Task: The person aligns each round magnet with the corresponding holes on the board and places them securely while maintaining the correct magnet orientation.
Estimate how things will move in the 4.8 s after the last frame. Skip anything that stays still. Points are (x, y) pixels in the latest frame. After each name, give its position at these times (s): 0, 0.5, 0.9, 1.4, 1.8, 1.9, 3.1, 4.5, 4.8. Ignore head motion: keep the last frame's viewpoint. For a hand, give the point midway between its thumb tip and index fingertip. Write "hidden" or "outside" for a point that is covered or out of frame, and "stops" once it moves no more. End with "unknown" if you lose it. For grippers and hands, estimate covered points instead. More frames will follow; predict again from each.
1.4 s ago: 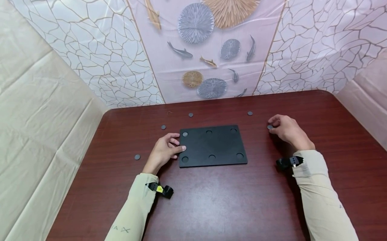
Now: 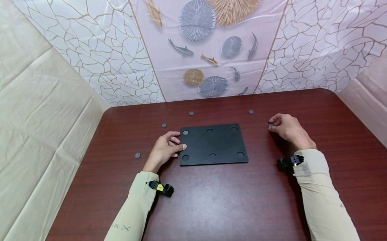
small round gray magnet: (271, 126) (271, 125) (271, 126) (271, 126) (272, 125) (271, 125) (264, 119) (254, 117) (251, 117)
right hand: (273, 125) (273, 124) (273, 126) (274, 126) (275, 125) (275, 125) (265, 120) (256, 118) (254, 118)

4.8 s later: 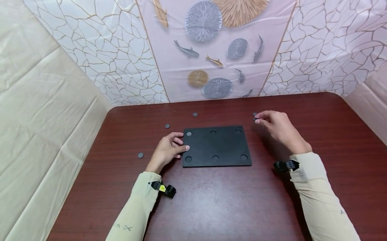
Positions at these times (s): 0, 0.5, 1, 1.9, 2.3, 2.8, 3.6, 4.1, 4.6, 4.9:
small round gray magnet: (256, 119) (253, 118) (250, 117) (241, 122) (239, 122) (237, 121) (226, 124) (217, 130) stops
right hand: (258, 120) (257, 119) (253, 118) (245, 123) (243, 124) (241, 122) (231, 125) (222, 129) (219, 130) (219, 131)

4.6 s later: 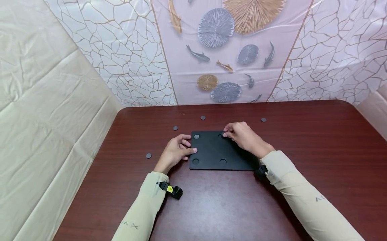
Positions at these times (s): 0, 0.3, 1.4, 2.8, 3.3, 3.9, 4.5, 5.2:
right hand: (227, 133) (227, 134) (224, 136) (227, 132) (233, 126) (246, 120) (257, 127) (251, 134)

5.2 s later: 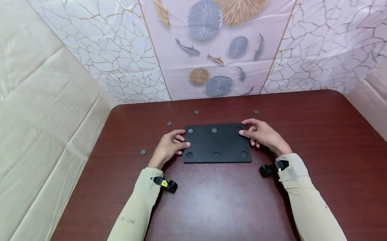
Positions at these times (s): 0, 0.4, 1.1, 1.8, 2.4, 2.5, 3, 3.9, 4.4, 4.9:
small round gray magnet: (143, 152) (143, 152) (143, 152) (143, 152) (143, 152) (143, 152) (143, 152) (142, 152) (146, 148) (150, 145)
left hand: (192, 137) (192, 137) (189, 137) (167, 136) (151, 145) (149, 146) (147, 151) (148, 153) (150, 150) (155, 146)

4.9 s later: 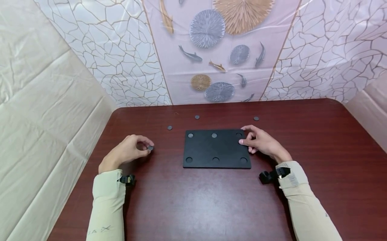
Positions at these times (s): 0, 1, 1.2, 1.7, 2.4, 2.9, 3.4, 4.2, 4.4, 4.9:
small round gray magnet: (151, 148) (164, 141) (166, 140) (175, 137) (186, 135) (193, 135) (200, 135) (213, 133) (215, 133) (222, 133)
left hand: (155, 149) (169, 142) (171, 142) (180, 139) (191, 137) (197, 136) (205, 135) (217, 133) (220, 134) (226, 133)

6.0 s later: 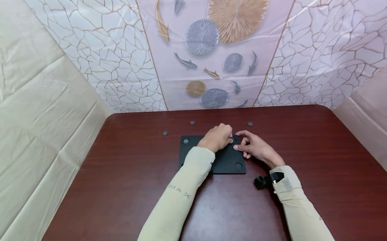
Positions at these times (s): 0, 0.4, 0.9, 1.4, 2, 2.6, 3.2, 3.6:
left hand: (235, 140) (236, 140) (237, 139) (236, 137) (223, 141) (199, 135) (189, 139) (189, 142)

